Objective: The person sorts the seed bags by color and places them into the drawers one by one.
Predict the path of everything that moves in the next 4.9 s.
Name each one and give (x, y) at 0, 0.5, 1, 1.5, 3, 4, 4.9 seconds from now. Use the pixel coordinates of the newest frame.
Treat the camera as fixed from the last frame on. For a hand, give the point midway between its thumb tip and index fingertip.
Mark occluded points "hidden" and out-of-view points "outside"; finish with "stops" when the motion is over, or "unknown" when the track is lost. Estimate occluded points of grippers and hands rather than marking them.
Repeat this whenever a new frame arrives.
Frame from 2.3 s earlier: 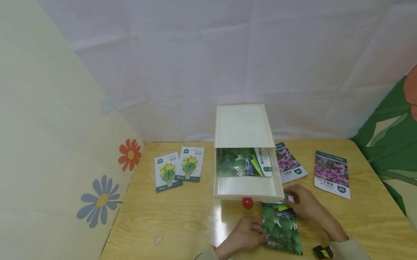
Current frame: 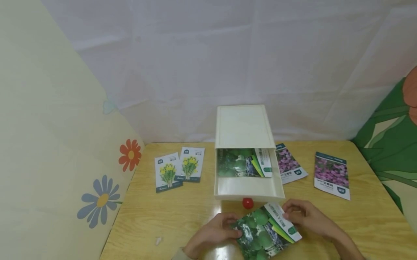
green seed packet: (266, 231) (259, 233) (254, 233) (251, 233) (248, 235) (251, 222) (251, 211)
left hand: (245, 233) (236, 233) (229, 229) (222, 225) (216, 228) (215, 217) (215, 206)
right hand: (286, 215) (283, 223) (280, 226) (281, 229) (287, 231) (289, 218) (290, 208)

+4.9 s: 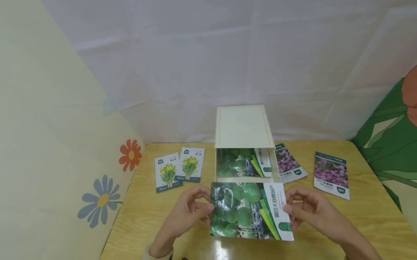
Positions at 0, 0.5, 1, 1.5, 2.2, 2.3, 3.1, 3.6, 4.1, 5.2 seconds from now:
green seed packet: (250, 211) (247, 200) (247, 191) (247, 186) (247, 177) (247, 177) (247, 169) (246, 175) stops
left hand: (215, 206) (215, 196) (216, 189) (218, 185) (218, 177) (219, 176) (220, 171) (220, 171) (218, 169) (215, 151)
right hand: (289, 207) (287, 198) (286, 191) (284, 186) (282, 178) (282, 177) (280, 172) (280, 173) (281, 178) (267, 199)

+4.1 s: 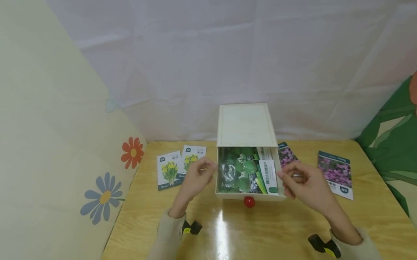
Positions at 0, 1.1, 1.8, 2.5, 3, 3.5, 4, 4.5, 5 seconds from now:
white drawer with red knob: (250, 183) (250, 183) (249, 182) (249, 182) (250, 182) (250, 183) (250, 179) (249, 177) (249, 174)
left hand: (219, 168) (217, 150) (219, 138) (221, 140) stops
right hand: (283, 177) (268, 199) (250, 207) (247, 208) (247, 207) (247, 207) (248, 202) (247, 197) (247, 193)

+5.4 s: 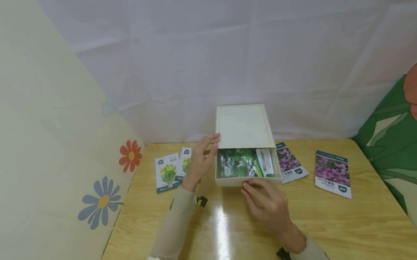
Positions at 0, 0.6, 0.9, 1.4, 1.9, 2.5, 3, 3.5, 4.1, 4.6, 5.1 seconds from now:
white drawer with red knob: (248, 171) (247, 168) (247, 167) (247, 164) (247, 162) (246, 158) (246, 157) stops
right hand: (245, 190) (245, 184) (244, 181) (244, 176) (243, 172) (243, 166) (243, 164) (243, 162) stops

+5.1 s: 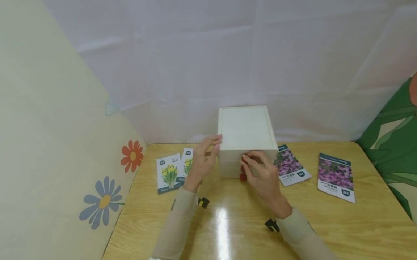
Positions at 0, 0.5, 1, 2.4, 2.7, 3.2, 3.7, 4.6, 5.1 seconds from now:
right hand: (245, 161) (245, 161) (249, 166) (244, 174) (244, 174) stops

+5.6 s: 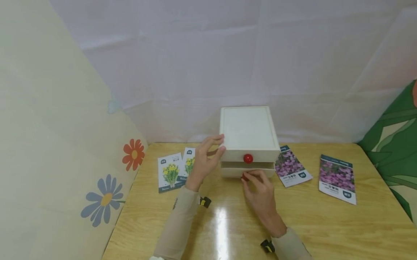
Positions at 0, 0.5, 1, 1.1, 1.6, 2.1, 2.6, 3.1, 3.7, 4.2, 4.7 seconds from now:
right hand: (246, 179) (246, 180) (246, 182) (246, 182) (246, 183) (247, 184) (247, 186) (247, 189) (247, 191) (248, 193) (248, 196)

